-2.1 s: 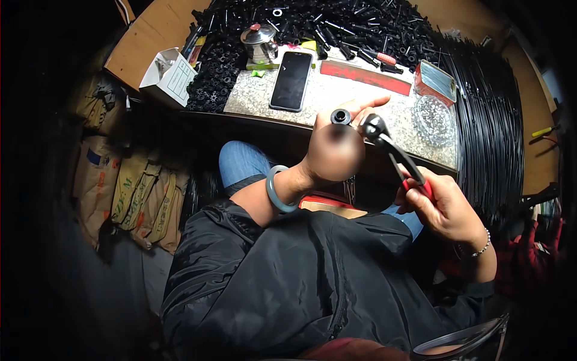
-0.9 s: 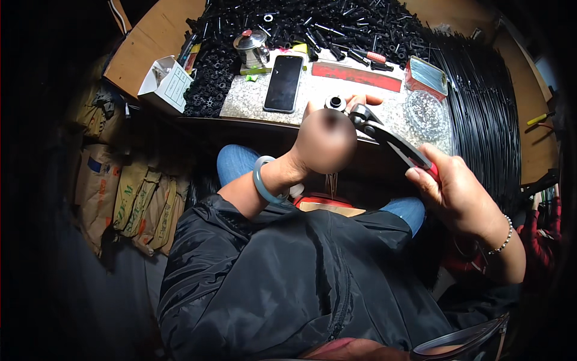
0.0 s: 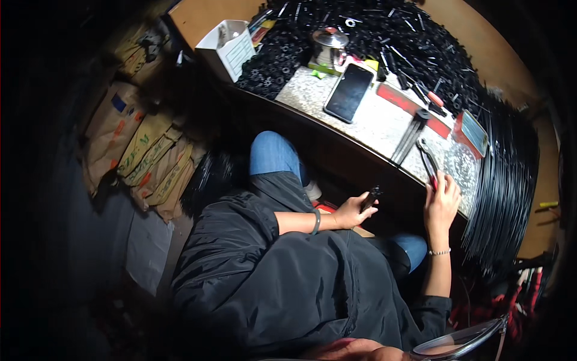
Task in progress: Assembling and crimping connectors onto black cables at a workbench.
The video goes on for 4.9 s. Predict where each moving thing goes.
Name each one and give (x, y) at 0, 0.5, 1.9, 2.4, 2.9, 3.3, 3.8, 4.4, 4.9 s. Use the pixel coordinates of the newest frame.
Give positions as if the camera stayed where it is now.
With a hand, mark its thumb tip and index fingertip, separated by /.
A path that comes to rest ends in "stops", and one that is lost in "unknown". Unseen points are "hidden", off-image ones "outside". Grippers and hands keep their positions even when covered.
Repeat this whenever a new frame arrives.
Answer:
black rib bundle with fitted connector: (388, 176) (211, 110) hidden hidden hidden hidden hidden hidden hidden
bunch of thin black ribs: hidden hidden hidden (512, 173) (519, 173) (521, 164) (535, 153) (531, 116) (465, 81)
left hand: (377, 208)/(376, 201) (227, 132)/(223, 121) (293, 155)/(294, 154) stops
right hand: (432, 185)/(442, 172) (419, 182)/(425, 170) (501, 192)/(507, 192) (511, 190)/(512, 192) (522, 197)/(522, 201) (526, 200)/(528, 203) (530, 186)/(527, 199) (530, 168)/(528, 177) (472, 179)/(472, 147)

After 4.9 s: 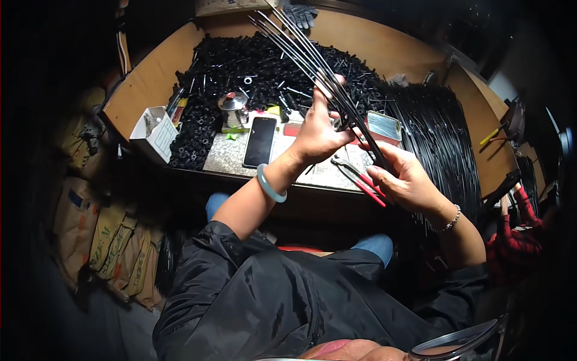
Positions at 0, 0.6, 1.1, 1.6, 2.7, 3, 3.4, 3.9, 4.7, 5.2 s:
bunch of thin black ribs: (335, 95) (332, 88) (296, 106) (290, 120) (323, 121) (342, 117) (299, 122) (300, 115) (309, 134) (272, 135)
left hand: (360, 132)/(333, 80) (316, 133)/(285, 92) (324, 135)/(334, 124) (309, 136)/(321, 131) (352, 151)/(350, 145) (337, 182)/(330, 156) (321, 136)/(312, 104) (339, 148)/(334, 139) (304, 139)/(313, 130) (275, 119)/(281, 108)
right hand: (370, 167)/(361, 143) (378, 183)/(372, 181) (363, 182)/(358, 175) (402, 151)/(395, 148) (359, 196)/(354, 183) (361, 196)/(352, 191) (344, 218)/(335, 190) (345, 176)/(346, 167) (471, 98)/(461, 74) (462, 126)/(449, 127)

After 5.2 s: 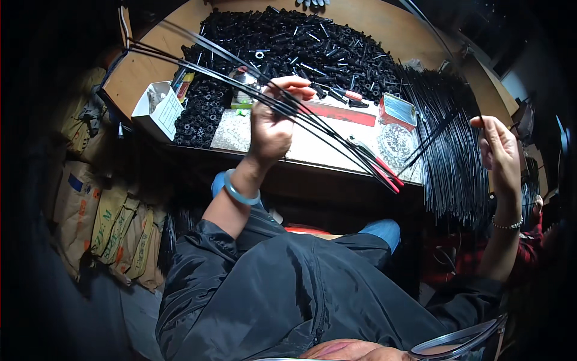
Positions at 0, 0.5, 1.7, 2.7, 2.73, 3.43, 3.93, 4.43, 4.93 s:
bunch of thin black ribs: (293, 110) (287, 116) (394, 134) (329, 170) (329, 169) stops
thin metal wire: hidden hidden hidden hidden hidden hidden hidden (355, 99) (338, 106)
left hand: (298, 93)/(305, 81) (279, 103)/(297, 55) (349, 160)/(358, 154) (326, 181)/(352, 175) (325, 182)/(352, 176) (328, 173)/(356, 173) stops
right hand: (487, 120)/(474, 119) (439, 129)/(432, 129) (413, 200)/(402, 210) (342, 206)/(343, 196) (347, 204)/(347, 195) (394, 113)/(396, 111) (394, 112)/(397, 111) (366, 99)/(366, 98) (346, 105)/(346, 104)

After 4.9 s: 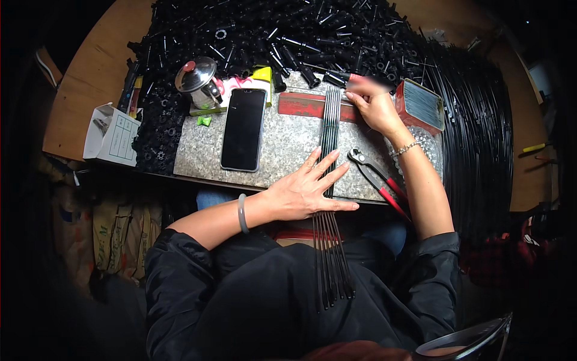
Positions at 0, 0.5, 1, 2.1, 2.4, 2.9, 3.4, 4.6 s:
thin metal wire: (337, 96) (333, 95) (332, 96) (315, 95) (315, 95) (317, 93) (328, 94) hidden
right hand: (349, 95)/(350, 92) (348, 94)/(349, 91) (348, 95)/(349, 93) (348, 96)/(337, 90) (347, 93)/(338, 85) (351, 96)/(336, 90) (355, 98)/(333, 88) (427, 90)/(428, 90)

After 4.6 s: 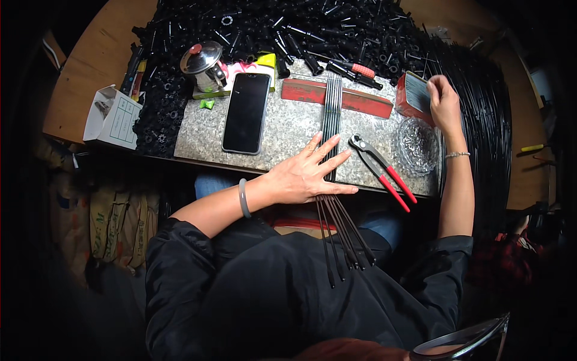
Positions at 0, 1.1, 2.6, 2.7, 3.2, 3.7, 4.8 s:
bunch of thin black ribs: (329, 176) (329, 178) (329, 181) (330, 180) (331, 154) (344, 173) (343, 185)
thin metal wire: hidden (340, 82) (322, 83) (325, 82) (325, 82) hidden hidden
thin metal wire: hidden hidden hidden hidden hidden (427, 124) (390, 236)
left hand: (325, 187)/(359, 189) (328, 190)/(359, 190) (326, 190)/(359, 192) (327, 190)/(360, 192) (330, 192)/(360, 183) (360, 222)/(390, 198) (354, 219)/(373, 213)
right hand: (428, 83)/(429, 83) (351, 79)/(353, 84) (342, 71)/(338, 60) (353, 65)/(353, 52) (420, 97)/(423, 96) (435, 131)/(434, 126) (404, 233)/(408, 234)

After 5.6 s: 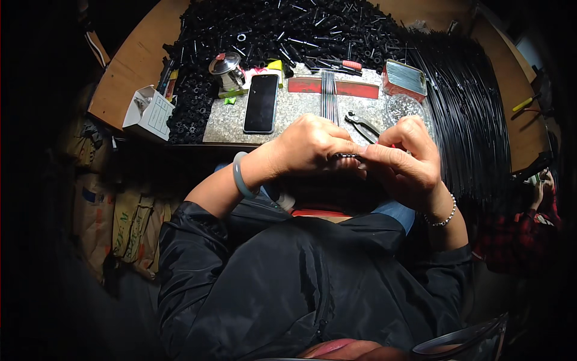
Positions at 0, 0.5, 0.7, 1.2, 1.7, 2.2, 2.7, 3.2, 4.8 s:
bunch of thin black ribs: (331, 125) (329, 123) (330, 123) (329, 119) (332, 132) (397, 202) (375, 194) (348, 185) hidden
thin metal wire: (355, 156) (348, 153) (348, 153) (324, 149) hidden hidden hidden hidden hidden
left hand: (351, 166)/(348, 151) (353, 165)/(359, 150) (352, 165)/(359, 149) (352, 161)/(355, 146) (325, 144)/(343, 108) (367, 192)/(365, 178) (358, 195)/(364, 170) (379, 180)/(375, 97) (321, 60)/(310, 50)
right hand: (368, 165)/(365, 149) (367, 162)/(365, 149) (363, 160)/(364, 146) (348, 163)/(344, 139) (332, 151)/(340, 157) (502, 230)/(484, 229) (338, 184)/(344, 160) (323, 201)/(320, 199) unknown

